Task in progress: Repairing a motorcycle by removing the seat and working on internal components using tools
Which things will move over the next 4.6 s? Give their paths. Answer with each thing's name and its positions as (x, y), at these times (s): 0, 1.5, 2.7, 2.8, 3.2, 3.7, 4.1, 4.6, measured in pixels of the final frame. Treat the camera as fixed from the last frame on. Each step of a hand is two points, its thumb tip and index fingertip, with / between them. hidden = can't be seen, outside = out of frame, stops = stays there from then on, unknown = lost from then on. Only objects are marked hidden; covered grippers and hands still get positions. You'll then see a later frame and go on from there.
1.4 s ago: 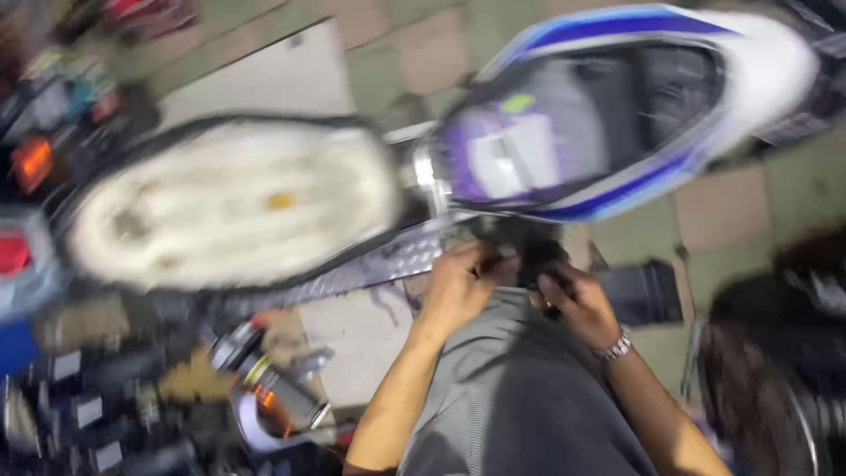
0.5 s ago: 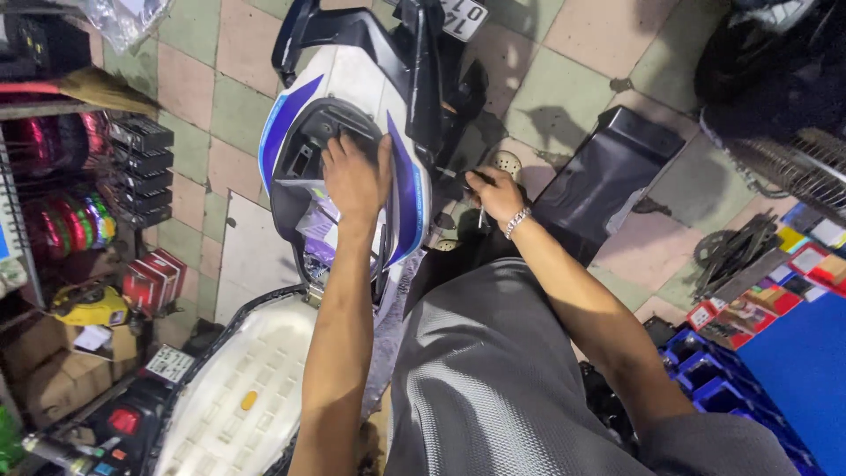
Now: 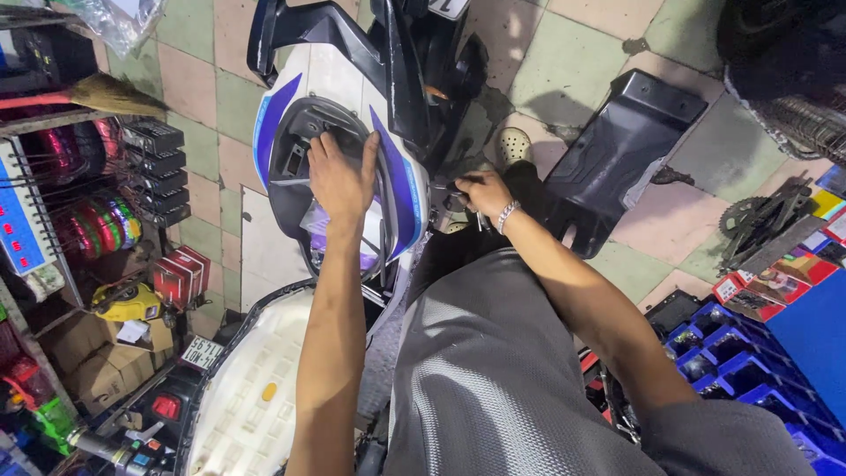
L-shaped silver hex key: (478, 218) hidden (425, 405) (443, 422) (470, 475) outside outside outside
left hand: (381, 137)/(335, 141) (359, 267)/(362, 262) (423, 406)/(430, 398) (438, 427)/(447, 418) outside/(489, 470) outside outside outside
right hand: (456, 181)/(453, 185) (449, 198)/(456, 184) (429, 420)/(427, 416) (440, 432)/(442, 426) outside/(470, 469) outside outside (517, 461)/(524, 450)

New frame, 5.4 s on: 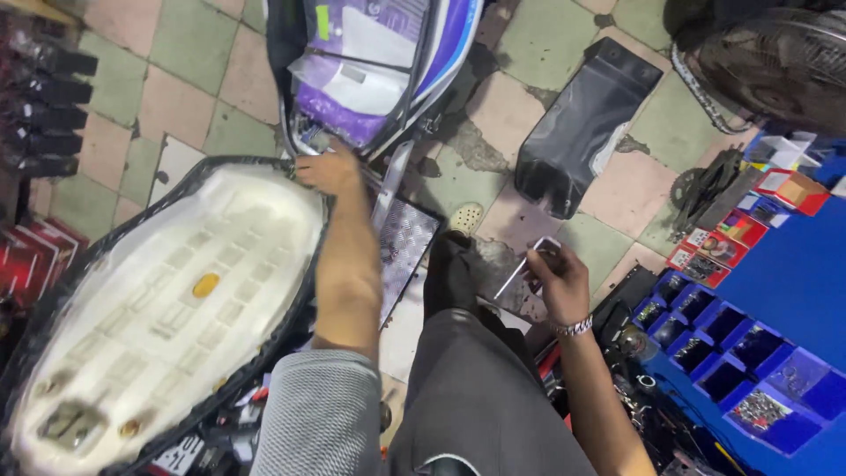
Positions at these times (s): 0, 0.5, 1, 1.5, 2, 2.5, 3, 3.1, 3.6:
L-shaped silver hex key: (520, 268) (640, 280) outside outside hidden hidden hidden hidden hidden
hex key set in blue holder: (312, 143) (369, 94) (729, 325) (761, 375) (795, 374) (776, 371) (791, 381) (783, 382) (769, 381)
left hand: (334, 141)/(303, 159) (405, 102)/(377, 94) (760, 377)/(772, 331) (768, 418)/(792, 382) (779, 395)/(779, 366) (774, 406)/(778, 373) (787, 458)/(806, 393) (778, 454)/(792, 396) (745, 443)/(779, 389)
right hand: (528, 253)/(532, 244) (661, 275)/(660, 272) outside outside (823, 453)/outside (759, 385)/outside (821, 418)/(819, 356) (829, 425)/(811, 357) (819, 407)/(814, 359)

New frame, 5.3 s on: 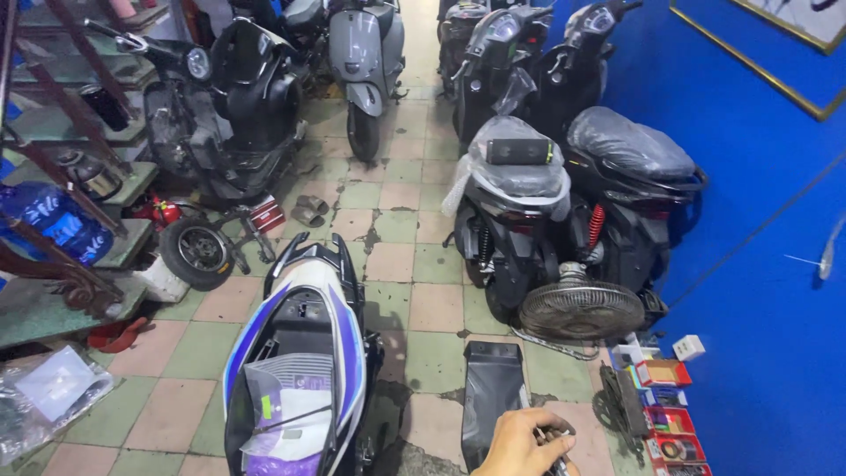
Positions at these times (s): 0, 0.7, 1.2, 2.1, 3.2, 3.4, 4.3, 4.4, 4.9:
hex key set in blue holder: (553, 447) (503, 426) (549, 474) outside outside outside outside outside outside
left hand: (570, 438)/(567, 432) (514, 413)/(515, 412) (571, 465)/(566, 461) outside outside outside outside outside outside

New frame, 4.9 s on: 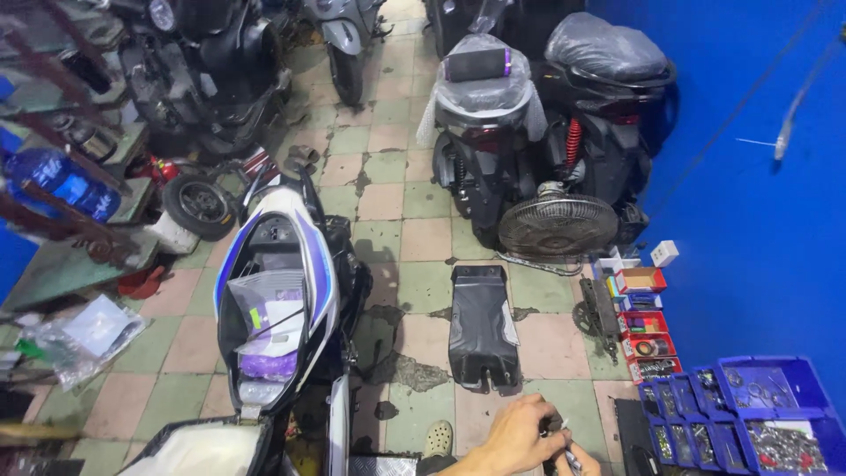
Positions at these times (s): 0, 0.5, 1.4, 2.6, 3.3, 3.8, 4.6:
hex key set in blue holder: (559, 439) (533, 430) (457, 440) (385, 193) (350, 59) (330, 5) outside
left hand: (568, 434)/(550, 429) (525, 417)/(510, 419) (429, 435)/(424, 442) (367, 166)/(369, 179) (338, 26)/(337, 40) outside outside
right hand: (553, 443)/(556, 438) (524, 428)/(529, 423) (474, 451)/(461, 417) (397, 196)/(390, 205) (360, 74)/(357, 84) (337, 11)/(331, 19) outside

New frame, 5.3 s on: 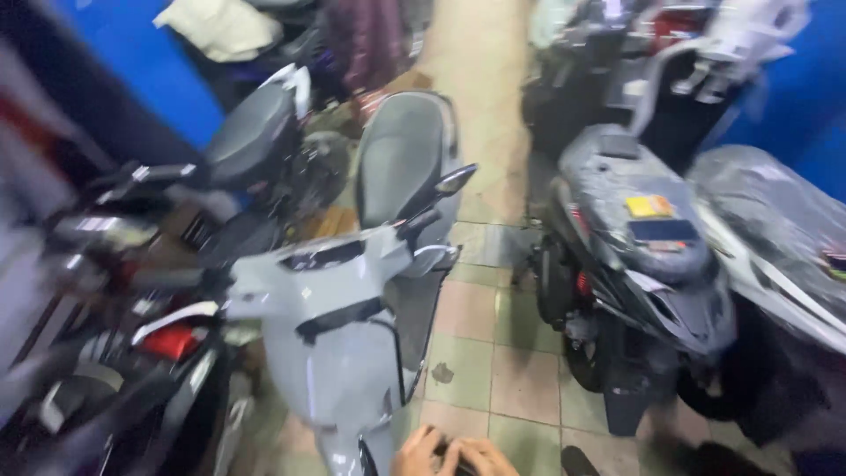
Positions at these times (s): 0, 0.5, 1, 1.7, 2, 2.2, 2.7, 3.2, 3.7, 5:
hex key set in blue holder: (456, 463) outside hidden hidden hidden hidden hidden hidden hidden hidden
left hand: (457, 442)/(447, 446) outside unknown
right hand: (456, 466)/(453, 444) outside outside unknown

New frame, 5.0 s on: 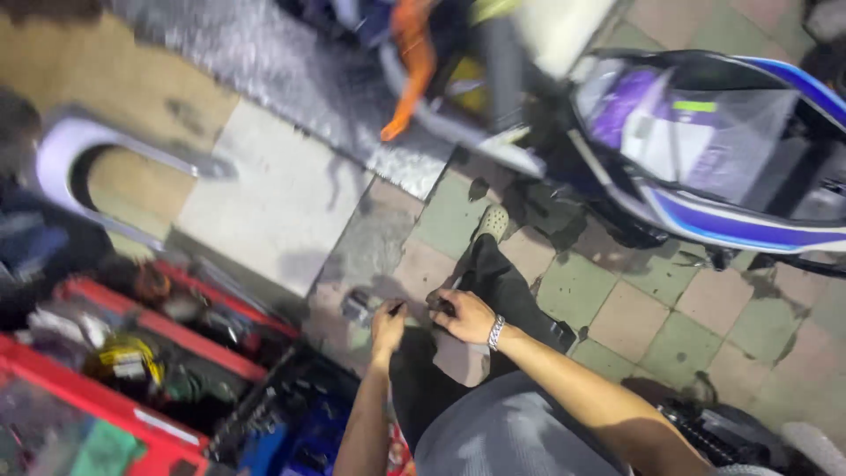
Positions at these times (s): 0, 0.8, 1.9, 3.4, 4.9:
black T-handle socket wrench: (687, 123) (687, 123) (687, 123) (728, 126) outside
left hand: (404, 299)/(402, 298) (601, 192)/(581, 189) (619, 168)/(608, 167) (603, 150)/(587, 152) outside
right hand: (431, 316)/(436, 307) (661, 192)/(667, 184) (625, 194)/(630, 187) (717, 162)/(718, 165) outside

